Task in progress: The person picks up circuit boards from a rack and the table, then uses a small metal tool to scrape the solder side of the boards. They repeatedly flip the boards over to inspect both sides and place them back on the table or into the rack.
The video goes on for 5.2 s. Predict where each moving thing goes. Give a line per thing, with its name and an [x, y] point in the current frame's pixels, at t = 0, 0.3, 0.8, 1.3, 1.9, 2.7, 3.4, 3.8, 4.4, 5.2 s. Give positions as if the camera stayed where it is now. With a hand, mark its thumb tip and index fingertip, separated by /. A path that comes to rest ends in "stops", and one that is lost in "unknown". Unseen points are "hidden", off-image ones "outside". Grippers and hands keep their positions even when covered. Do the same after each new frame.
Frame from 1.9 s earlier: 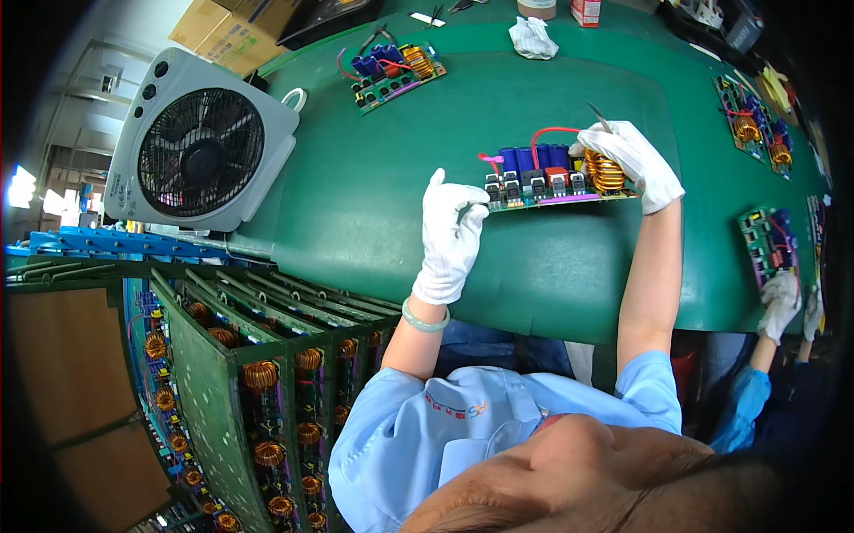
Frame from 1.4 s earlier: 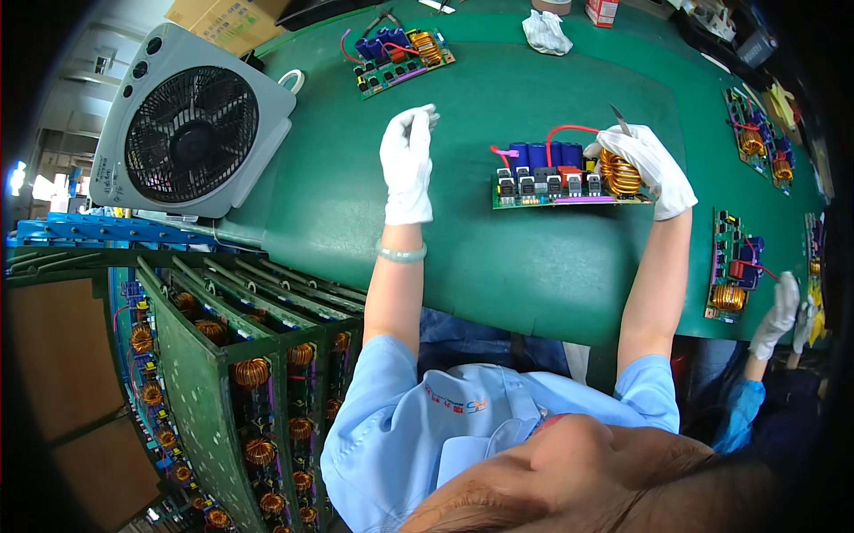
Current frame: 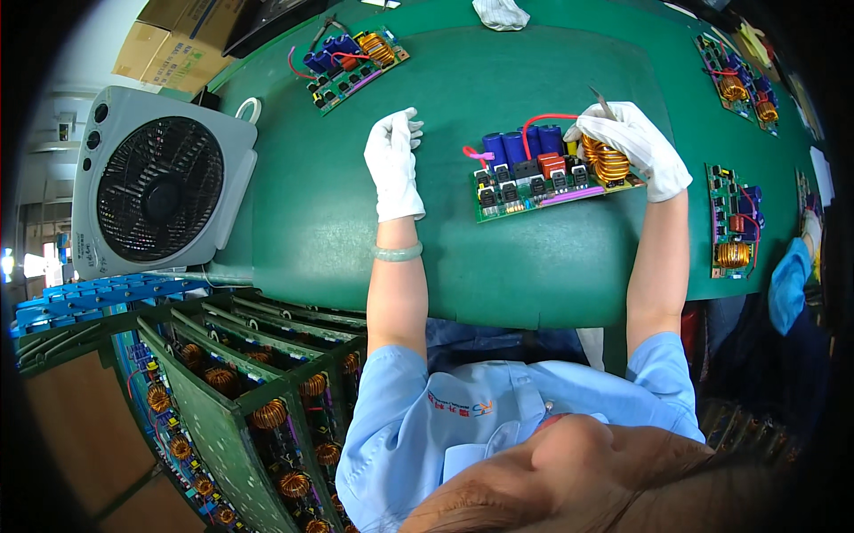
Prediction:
green circuit board with copper coil: [551, 172] [553, 175] [550, 168] [541, 148] [552, 157] [549, 175] [468, 148] [441, 151] [389, 119] [409, 184]
small metal scraper blade: [603, 104] [606, 110] [603, 96] [593, 68] [598, 93] hidden hidden hidden hidden hidden
left hand: [401, 113]/[409, 112] [400, 115]/[409, 114] [419, 115]/[433, 116] [473, 153]/[488, 144] [480, 176]/[487, 147] [485, 194]/[493, 152] [478, 145]/[465, 127] [551, 182]/[526, 130] [471, 121]/[443, 93] [483, 183]/[462, 159]
right hand: [577, 124]/[576, 140] [579, 129]/[577, 142] [580, 109]/[574, 128] [581, 82]/[570, 100] [596, 132]/[567, 105] [589, 173]/[580, 136] [500, 182]/[502, 109] [561, 103]/[560, 88] [558, 100]/[561, 80] [539, 91]/[541, 73]

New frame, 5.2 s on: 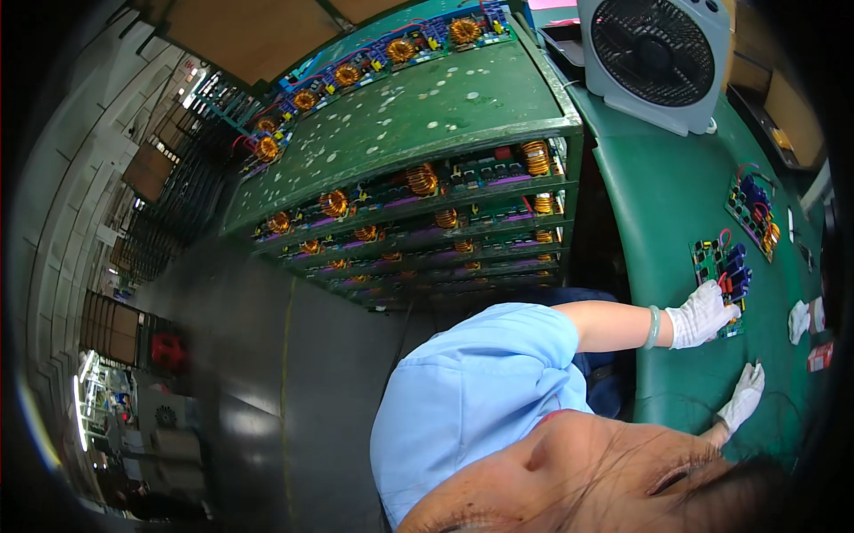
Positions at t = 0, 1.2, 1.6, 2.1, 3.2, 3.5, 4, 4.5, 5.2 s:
green circuit board with copper coil: [722, 277] [733, 223] [741, 204] [743, 200] [739, 207] stops
green circuit board with copper coil: [694, 531] [694, 531] [694, 531] [694, 531] outside outside [696, 532] [684, 457] [710, 426]
left hand: [712, 332]/[729, 313] [734, 270]/[746, 235] [737, 241]/[749, 214] [735, 228]/[749, 205] [727, 306]/[740, 291] [727, 323]/[735, 299] [724, 306]/[735, 285] [717, 338]/[735, 316] [723, 315]/[734, 301]
right hand: [750, 366]/[759, 366] [744, 370]/[752, 369] [743, 369]/[749, 369] [740, 359]/[746, 357] [681, 525]/outside [677, 526]/outside [710, 513]/[720, 514] [688, 425]/[703, 435] [704, 391]/[719, 397]

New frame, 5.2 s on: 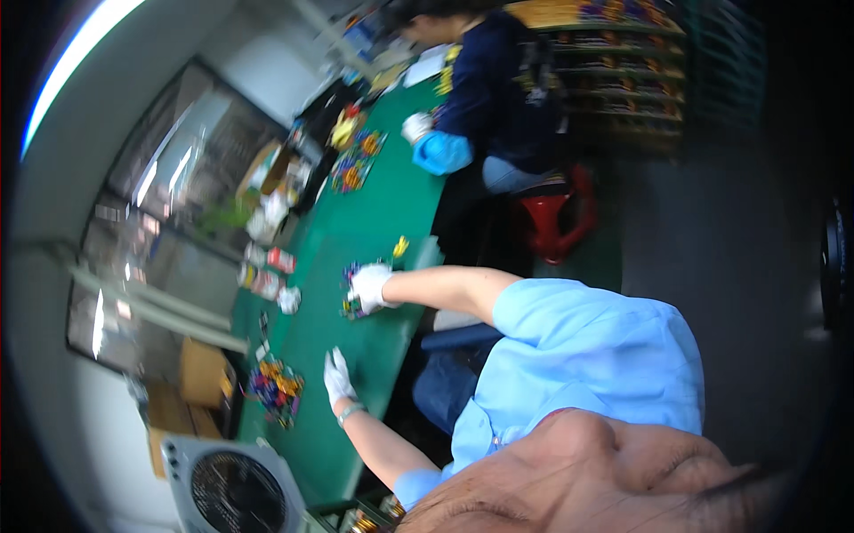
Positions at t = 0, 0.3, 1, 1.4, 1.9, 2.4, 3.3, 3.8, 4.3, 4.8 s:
green circuit board with copper coil: [364, 289] [344, 323] [330, 328] [324, 324] [317, 318] [317, 320] [355, 326] stops
small metal scraper blade: hidden hidden [339, 303] [339, 280] [341, 284] [337, 281] [350, 323] [349, 321] [365, 321] [362, 302]
left hand: [338, 351]/[329, 351] [338, 348]/[331, 343] [326, 337]/[317, 329] [334, 338]/[316, 329] [335, 341]/[333, 328] [330, 335]/[322, 327] [361, 334]/[348, 333] [362, 337]/[347, 332] [364, 341]/[350, 335] [360, 341]/[351, 339]
right hand: [369, 313]/[361, 301] [358, 355]/[359, 349] [340, 307]/[338, 310] [345, 297]/[343, 302] [347, 292]/[352, 304] [344, 295]/[343, 302] [356, 321]/[359, 313] [354, 318]/[361, 308] [371, 313]/[375, 303] [372, 305]/[376, 294]

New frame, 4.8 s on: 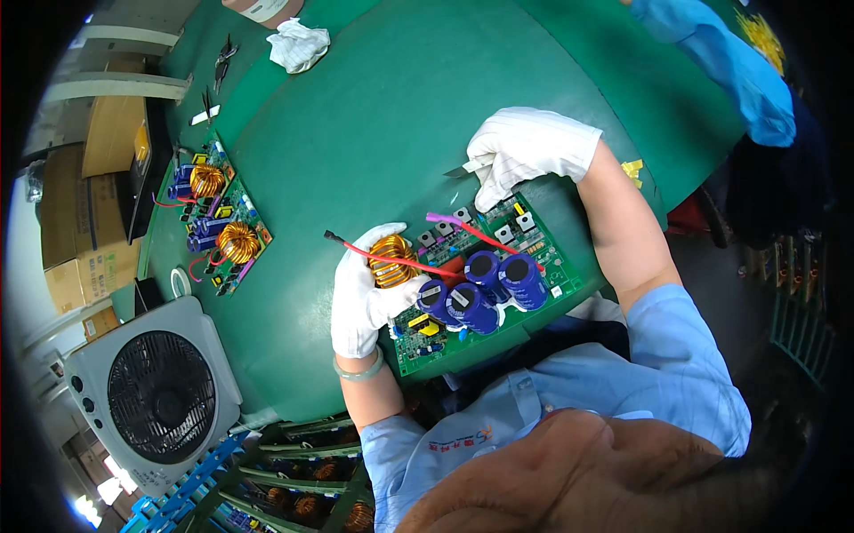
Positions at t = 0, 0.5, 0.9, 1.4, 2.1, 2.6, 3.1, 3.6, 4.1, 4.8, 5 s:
green circuit board with copper coil: [470, 280] [463, 282] [445, 271] [438, 271] [399, 201] [396, 208] [399, 207] [355, 198] [354, 198] [363, 193] [365, 192]
small metal scraper blade: [462, 171] [453, 176] [463, 191] [449, 202] [457, 146] [462, 108] [460, 105] [463, 81] [473, 97] [482, 87] [484, 89]
left hand: [434, 283]/[398, 231] [420, 284]/[390, 232] [407, 269]/[385, 228] [397, 261]/[377, 227] [321, 239]/[319, 227] [328, 235]/[333, 212] [390, 233]/[372, 204] [304, 243]/[321, 214] [376, 270]/[340, 228] [323, 237]/[341, 204] [318, 236]/[341, 205]
right hand: [485, 207]/[498, 175] [482, 205]/[495, 176] [486, 236]/[489, 211] [485, 232]/[481, 219] [435, 120]/[432, 111] [448, 152]/[432, 130] [445, 148]/[430, 129] [427, 105]/[428, 113] [431, 124]/[426, 117] [441, 118]/[440, 106] [444, 118]/[441, 105]

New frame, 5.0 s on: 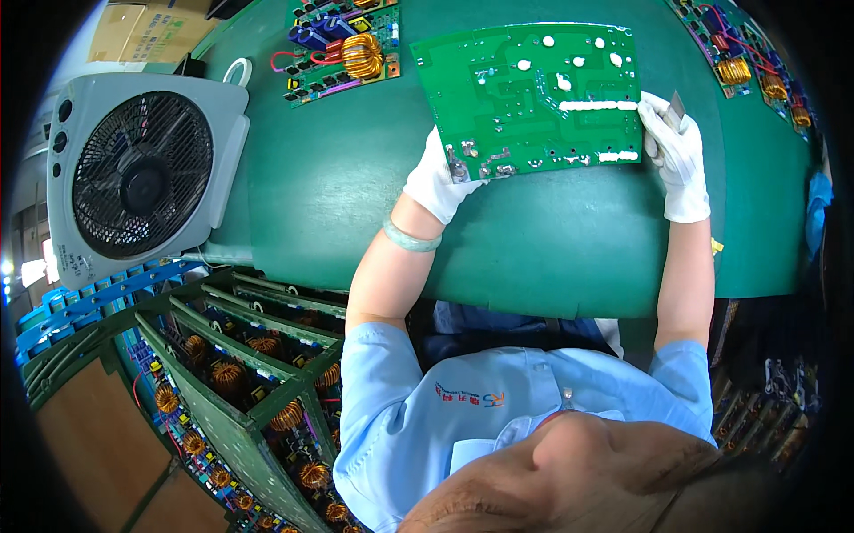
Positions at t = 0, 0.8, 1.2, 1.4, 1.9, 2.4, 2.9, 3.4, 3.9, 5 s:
green circuit board with copper coil: [534, 100] [534, 109] [531, 103] [532, 102] [532, 104] [502, 91] [546, 98] [549, 101] [545, 98] [591, 160]
small metal scraper blade: [674, 112] [679, 125] [676, 133] [676, 135] [676, 136] [659, 98] [667, 99] [640, 139] [589, 144] hidden
left hand: [468, 100]/[506, 93] [472, 102]/[510, 95] [465, 100]/[501, 94] [466, 98]/[502, 93] [465, 93]/[502, 86] [500, 143]/[477, 115] [569, 174]/[572, 138] [485, 99]/[480, 88] [413, 66]/[409, 59] [547, 149]/[537, 84]
right hand: [637, 104]/[630, 93] [641, 116]/[633, 105] [637, 122]/[630, 119] [637, 124]/[629, 124] [637, 124]/[630, 125] [633, 92]/[617, 84] [641, 91]/[625, 82] [612, 144]/[604, 118] [560, 160]/[577, 98] [644, 185]/[629, 124]

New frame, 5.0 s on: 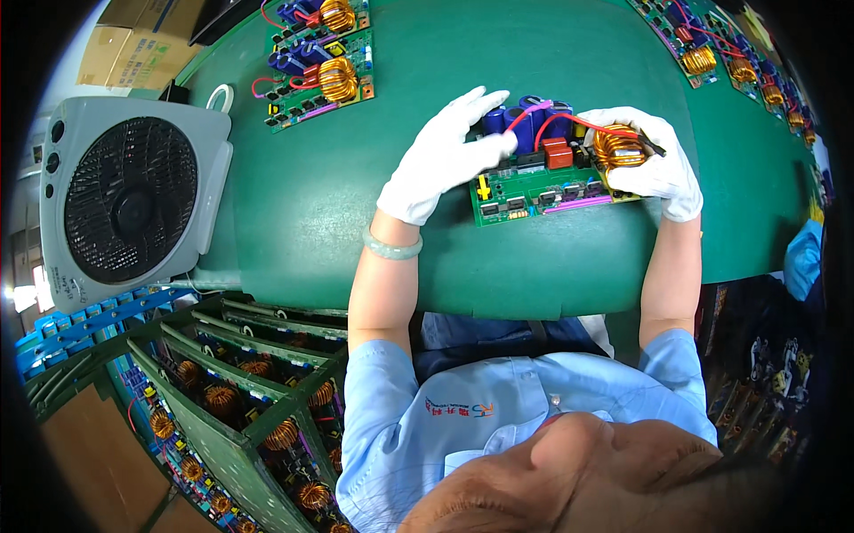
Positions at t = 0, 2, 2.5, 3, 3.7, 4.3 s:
green circuit board with copper coil: [556, 163] [566, 158] [572, 162] [563, 170] [561, 170] [526, 165]
left hand: [514, 157]/[500, 97] [562, 184]/[519, 74] [575, 185]/[548, 100] [553, 175]/[530, 111] [439, 125]/[440, 103] [395, 195]/[403, 185]
right hand: [609, 179]/[590, 124] [594, 164]/[578, 120] [589, 174]/[576, 128] [591, 172]/[577, 129] [592, 174]/[580, 129] [574, 191]/[560, 142]

